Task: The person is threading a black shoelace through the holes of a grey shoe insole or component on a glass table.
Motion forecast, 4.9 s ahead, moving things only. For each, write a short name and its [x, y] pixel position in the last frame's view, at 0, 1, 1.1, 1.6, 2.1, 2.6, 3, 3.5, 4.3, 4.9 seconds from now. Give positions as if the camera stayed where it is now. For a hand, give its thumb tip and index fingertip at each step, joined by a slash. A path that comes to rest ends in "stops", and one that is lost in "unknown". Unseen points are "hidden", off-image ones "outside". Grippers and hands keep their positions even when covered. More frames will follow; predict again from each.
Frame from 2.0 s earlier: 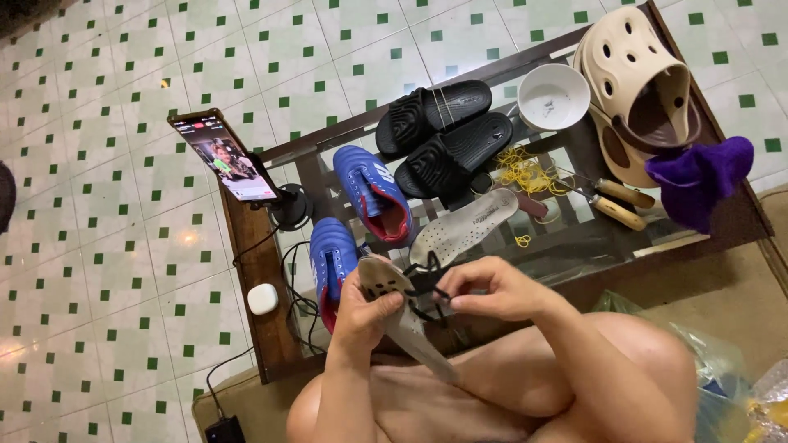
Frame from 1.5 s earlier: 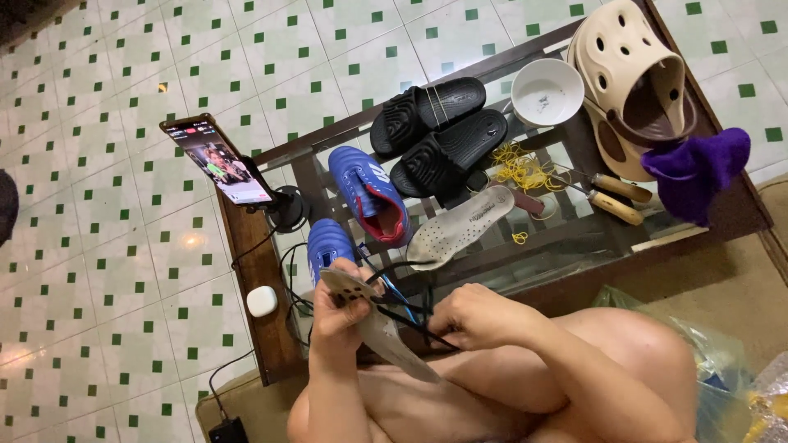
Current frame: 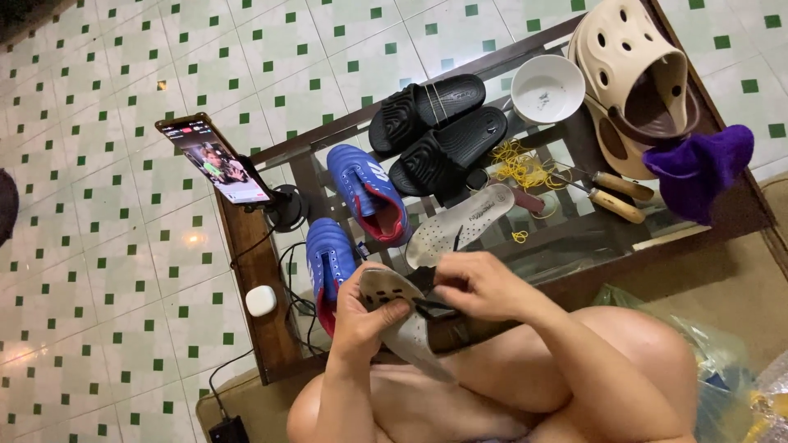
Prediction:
grey perforated insole: [406, 327] [417, 329] [419, 329] [417, 332] [385, 303] [368, 298] [385, 303] [404, 303] [425, 292] [431, 300]
black shoelace: [431, 305] [444, 304] [446, 303] [461, 274] [479, 241] [507, 260] [479, 259] [444, 243] [454, 247] [477, 250]
left hand: [411, 300]/[398, 284] [423, 298]/[410, 281] [425, 298]/[412, 283] [425, 304]/[411, 285] [364, 271]/[358, 252] [347, 276]/[343, 253] [364, 270]/[356, 253] [388, 271]/[381, 258] [409, 267]/[403, 254] [429, 275]/[418, 261]
right hand: [443, 288]/[446, 292] [439, 296]/[437, 297] [438, 296]/[440, 301] [472, 275]/[480, 278] [551, 232]/[548, 230] [625, 239]/[622, 222] [454, 293]/[436, 278] [450, 252]/[457, 253] [465, 267]/[458, 268] [448, 275]/[444, 283]

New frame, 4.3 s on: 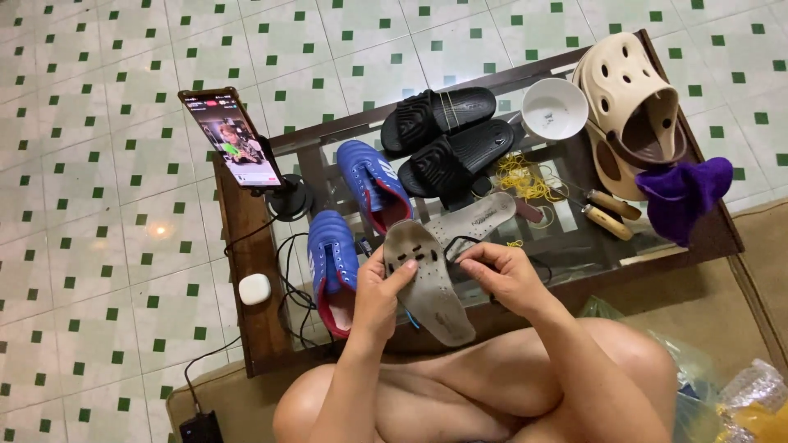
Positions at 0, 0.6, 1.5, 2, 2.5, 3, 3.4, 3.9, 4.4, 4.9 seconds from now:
grey perforated insole: [428, 285] [437, 292] [419, 306] [408, 317] [398, 311] [427, 306] [432, 300] [433, 309] [438, 301] [441, 302]
black shoelace: [458, 245] [481, 249] [455, 276] [464, 271] [533, 264] [531, 273] [531, 273] [531, 273] [532, 273] [441, 271]
left hand: [415, 260]/[410, 247] [437, 268]/[426, 254] [414, 272]/[411, 252] [405, 270]/[412, 250] [394, 268]/[402, 247] [426, 275]/[417, 254] [437, 275]/[423, 255] [438, 277]/[429, 256] [437, 272]/[428, 259] [437, 269]/[429, 257]
right hand: [467, 265]/[459, 265] [452, 270]/[447, 278] [458, 276]/[455, 280] [473, 261]/[469, 267] [619, 265]/[618, 253] [456, 280]/[445, 285] [452, 281]/[441, 286] [444, 278]/[440, 282] [461, 269]/[450, 248] [442, 276]/[437, 273]

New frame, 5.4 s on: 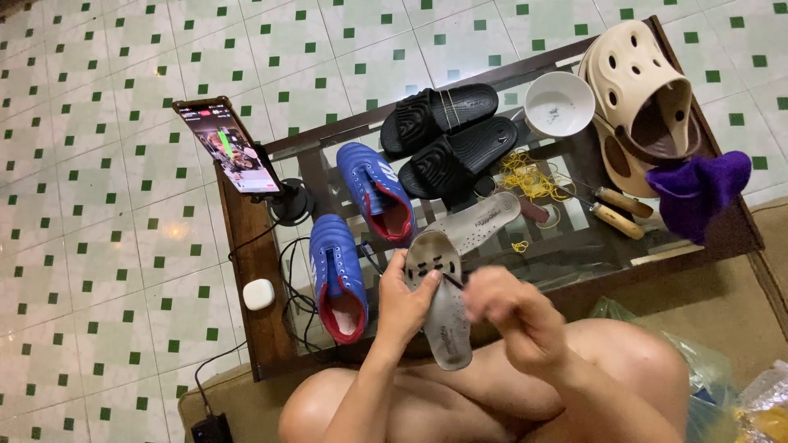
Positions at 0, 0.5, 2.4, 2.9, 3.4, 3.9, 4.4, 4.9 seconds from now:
grey perforated insole: [442, 302] [441, 301] [430, 280] [442, 287] [448, 296] stops
black shoelace: [454, 282] [451, 276] [539, 259] stops
left hand: [434, 276]/[427, 257] [433, 273]/[425, 259] [418, 269]/[416, 250] [433, 274]/[430, 259] [438, 285]/[434, 266] [440, 286]/[436, 268] [438, 288]/[441, 271] [435, 290]/[439, 274]
right hand: [486, 311]/[495, 320] [458, 280]/[459, 276] [761, 317]/[746, 284] [477, 281]/[452, 288] [460, 277]/[457, 261] [455, 278]/[449, 268] [456, 277]/[438, 272] [455, 275]/[446, 272]

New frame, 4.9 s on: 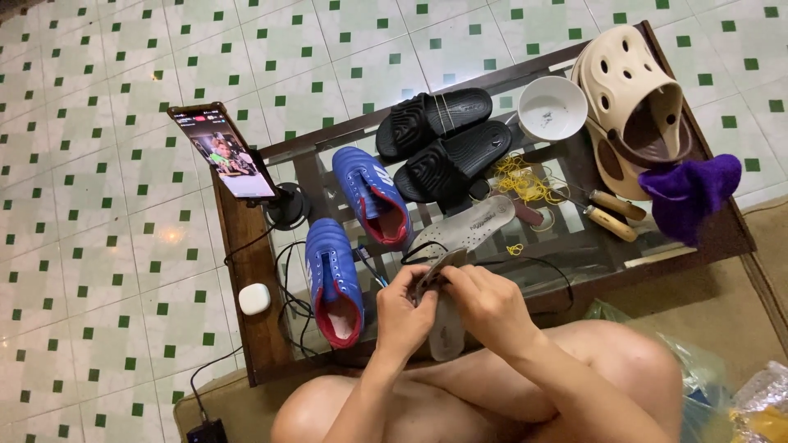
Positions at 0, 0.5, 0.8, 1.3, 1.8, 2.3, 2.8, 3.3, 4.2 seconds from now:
grey perforated insole: [443, 302] [442, 299] [441, 301] [440, 306] [444, 314] [445, 316] [445, 333] [433, 314] [444, 337]
black shoelace: [529, 260] [532, 262] [530, 262] [528, 261] [464, 303] [460, 304] [464, 317] [453, 297] [485, 339]
left hand: [432, 290]/[436, 275] [434, 292]/[438, 276] [430, 295]/[433, 272] [425, 294]/[428, 271] [438, 290]/[432, 277] [441, 289]/[433, 276] [439, 308]/[432, 282] [431, 282]/[421, 270] [438, 314]/[429, 291]
right hand: [452, 275]/[443, 272] [451, 281]/[440, 287] [451, 291]/[442, 276] [444, 302]/[439, 277] [464, 293]/[459, 294] [453, 291]/[462, 299] [473, 256]/[480, 253] [466, 273]/[463, 277] [487, 262]/[486, 255]

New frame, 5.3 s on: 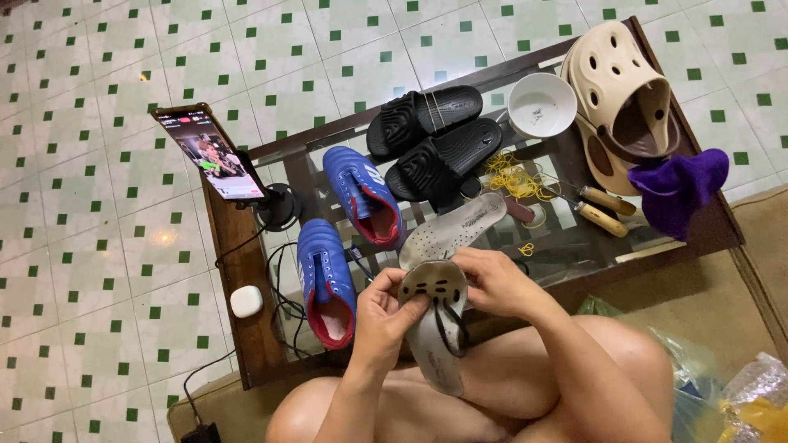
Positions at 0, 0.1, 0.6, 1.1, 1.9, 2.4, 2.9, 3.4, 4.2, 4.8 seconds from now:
grey perforated insole: [433, 326] [433, 326] [432, 338] [362, 303] [416, 303] [430, 302] [431, 296] [423, 286] [441, 302] [443, 305]
black shoelace: [452, 327] [447, 317] [484, 283] [492, 257] [448, 257] [491, 246] [491, 246] [478, 267] [489, 254] [490, 251]
left hand: [425, 303]/[418, 284] [425, 304]/[416, 284] [422, 314]/[413, 294] [338, 284]/[327, 263] [400, 284]/[393, 264] [419, 292]/[411, 273] [412, 286]/[411, 268] [407, 274]/[398, 264] [431, 282]/[417, 269] [432, 283]/[426, 273]
right hand: [462, 289]/[458, 278] [464, 278]/[465, 270] [512, 261]/[508, 254] [593, 231]/[606, 225] [465, 269]/[453, 264] [451, 293]/[435, 287] [458, 285]/[430, 263] [461, 300]/[454, 311] [448, 292]/[452, 302] [438, 283]/[441, 291]

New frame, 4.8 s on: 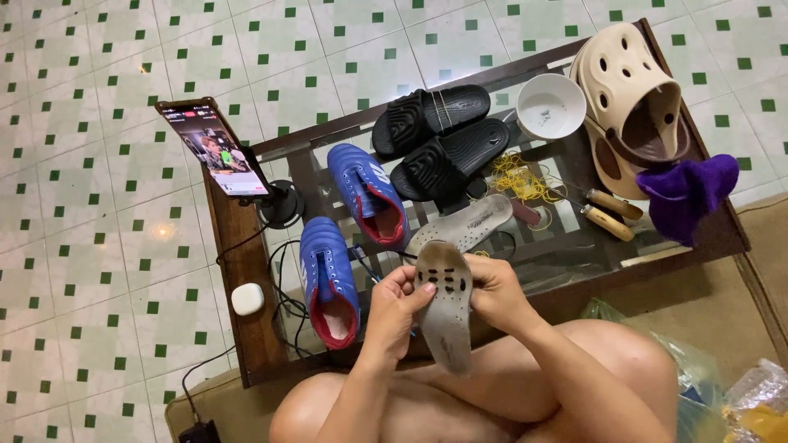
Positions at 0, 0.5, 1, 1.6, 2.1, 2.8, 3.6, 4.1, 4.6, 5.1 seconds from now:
grey perforated insole: [446, 306] [448, 296] [437, 286] [444, 293] [436, 283] [439, 275] [424, 280] [424, 281] [430, 275] [435, 276]
black shoelace: [495, 252] [405, 254] [430, 276] [442, 285] [428, 270] [410, 253] hidden hidden hidden [447, 293]
left hand: [435, 284]/[429, 274] [433, 279]/[432, 274] [425, 272]/[423, 276] [428, 282]/[417, 275] [416, 269]/[408, 265] [428, 280]/[407, 263] [411, 267]/[388, 256] [411, 268]/[388, 256] [411, 268]/[390, 249] [414, 273]/[407, 256]
right hand: [441, 285]/[445, 292] [447, 278]/[447, 251] [468, 268]/[461, 259] [453, 301]/[456, 290] unknown

